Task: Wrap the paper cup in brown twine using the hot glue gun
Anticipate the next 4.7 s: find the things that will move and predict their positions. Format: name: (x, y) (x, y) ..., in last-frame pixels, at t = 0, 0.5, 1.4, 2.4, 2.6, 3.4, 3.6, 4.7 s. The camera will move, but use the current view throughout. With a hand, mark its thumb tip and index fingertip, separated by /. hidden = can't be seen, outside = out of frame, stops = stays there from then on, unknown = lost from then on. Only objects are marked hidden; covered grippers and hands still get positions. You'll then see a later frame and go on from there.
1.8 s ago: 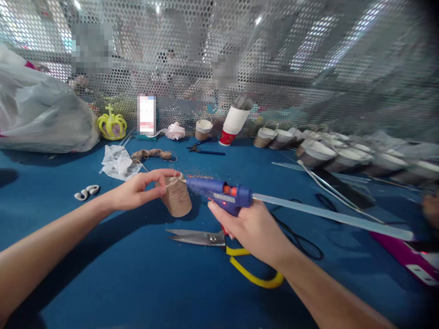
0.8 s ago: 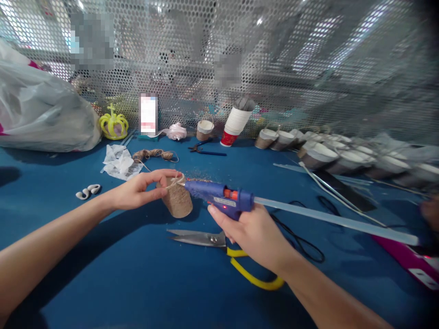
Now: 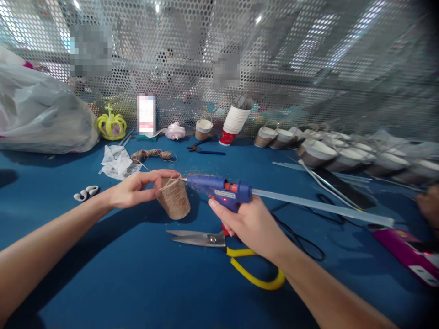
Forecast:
blue hot glue gun: (222, 191) (223, 188) (232, 177) (223, 172) stops
right hand: (212, 200)/(229, 220) (211, 197)/(229, 216) (218, 190)/(223, 203) (173, 175)/(166, 179) (182, 179)/(171, 184) (188, 184)/(191, 189) (188, 183)/(192, 189) (187, 181)/(192, 185)

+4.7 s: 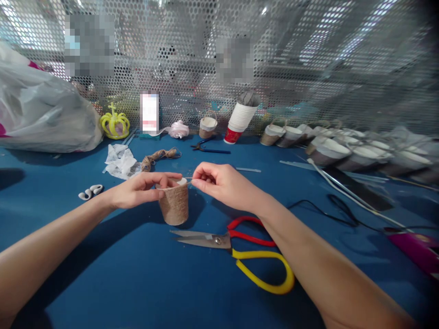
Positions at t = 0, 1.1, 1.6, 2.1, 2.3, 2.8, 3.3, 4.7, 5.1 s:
twine-wrapped paper cup: (174, 202) (173, 203) (173, 203) (169, 203) (167, 204) (173, 203) (172, 203) (181, 202) (181, 197)
left hand: (169, 193)/(159, 197) (166, 194)/(158, 197) (164, 194)/(157, 197) (175, 196)/(169, 192) stops
right hand: (192, 181)/(197, 185) (190, 180)/(189, 181) (188, 183)/(181, 184) (184, 184)/(178, 187) (181, 186)/(174, 189) (188, 184)/(184, 183) (184, 188)/(181, 191) (192, 139)/(182, 139) (227, 177)/(237, 181)

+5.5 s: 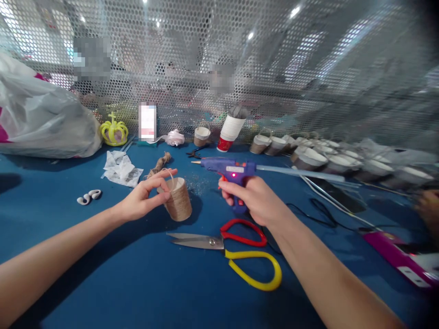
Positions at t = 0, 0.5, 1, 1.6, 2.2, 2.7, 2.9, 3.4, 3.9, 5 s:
blue hot glue gun: (229, 170) (213, 206) (212, 207) (214, 205) (216, 202) (218, 201) (216, 204) (220, 197) stops
right hand: (218, 182)/(220, 187) (207, 213)/(208, 216) (210, 213)/(206, 217) (211, 213)/(206, 217) (212, 207)/(209, 212) (211, 207)/(210, 211) (212, 209)/(207, 212) (211, 206)/(220, 222) stops

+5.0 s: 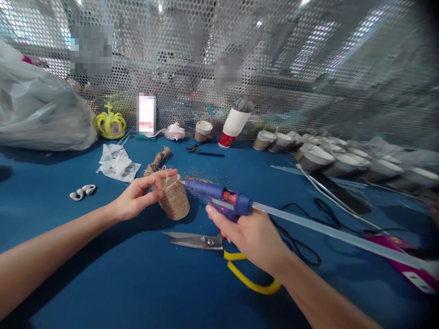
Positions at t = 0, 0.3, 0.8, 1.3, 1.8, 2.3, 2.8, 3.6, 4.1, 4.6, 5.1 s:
blue hot glue gun: (220, 198) (217, 204) (214, 205) (221, 199) (220, 195) (227, 170) (221, 179) stops
right hand: (210, 208)/(217, 224) (207, 213)/(211, 223) (204, 212)/(204, 215) (209, 209)/(214, 224) (210, 205)/(212, 215) (219, 172)/(224, 184) (206, 162)/(214, 171) (187, 169)/(193, 177) (189, 171)/(193, 181) (188, 170)/(193, 179) (184, 170)/(189, 178)

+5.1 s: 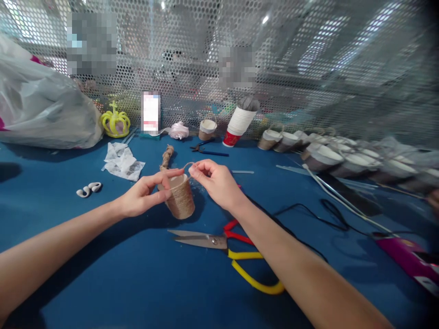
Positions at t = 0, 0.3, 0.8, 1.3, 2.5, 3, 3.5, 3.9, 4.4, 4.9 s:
blue hot glue gun: (237, 187) (237, 187) (237, 187) (237, 187) (237, 187) (237, 187) (222, 175) (225, 165) (227, 191) (217, 199)
left hand: (173, 192)/(166, 198) (172, 192)/(166, 198) (172, 194)/(165, 197) (176, 191)/(172, 191) (168, 193)/(171, 193) (172, 190)/(171, 196) (171, 186)/(169, 190) (171, 188)/(170, 192) (172, 185)/(167, 189) (173, 186)/(173, 187)
right hand: (190, 168)/(194, 177) (188, 168)/(193, 175) (185, 169)/(188, 177) (182, 172)/(187, 181) (184, 174)/(189, 183) (182, 176)/(187, 184) (227, 181)/(228, 183) (229, 177)/(228, 170) (215, 203)/(225, 222) (210, 210)/(212, 210)

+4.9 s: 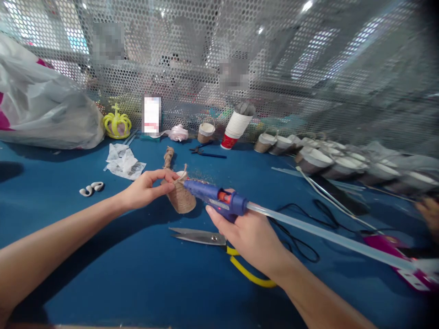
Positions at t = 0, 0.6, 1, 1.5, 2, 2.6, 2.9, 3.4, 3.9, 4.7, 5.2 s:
blue hot glue gun: (217, 197) (213, 200) (219, 199) (223, 193) (223, 194) (223, 195) (219, 199) (217, 201) (224, 192) (221, 198) (229, 187)
right hand: (211, 208)/(212, 207) (210, 207)/(209, 210) (214, 204)/(210, 206) (216, 203)/(220, 213) (216, 203)/(222, 216) (215, 203)/(222, 217) (214, 205)/(216, 210) (215, 204)/(212, 207) (217, 201)/(224, 217) (214, 204)/(216, 209) (217, 197)/(228, 212)

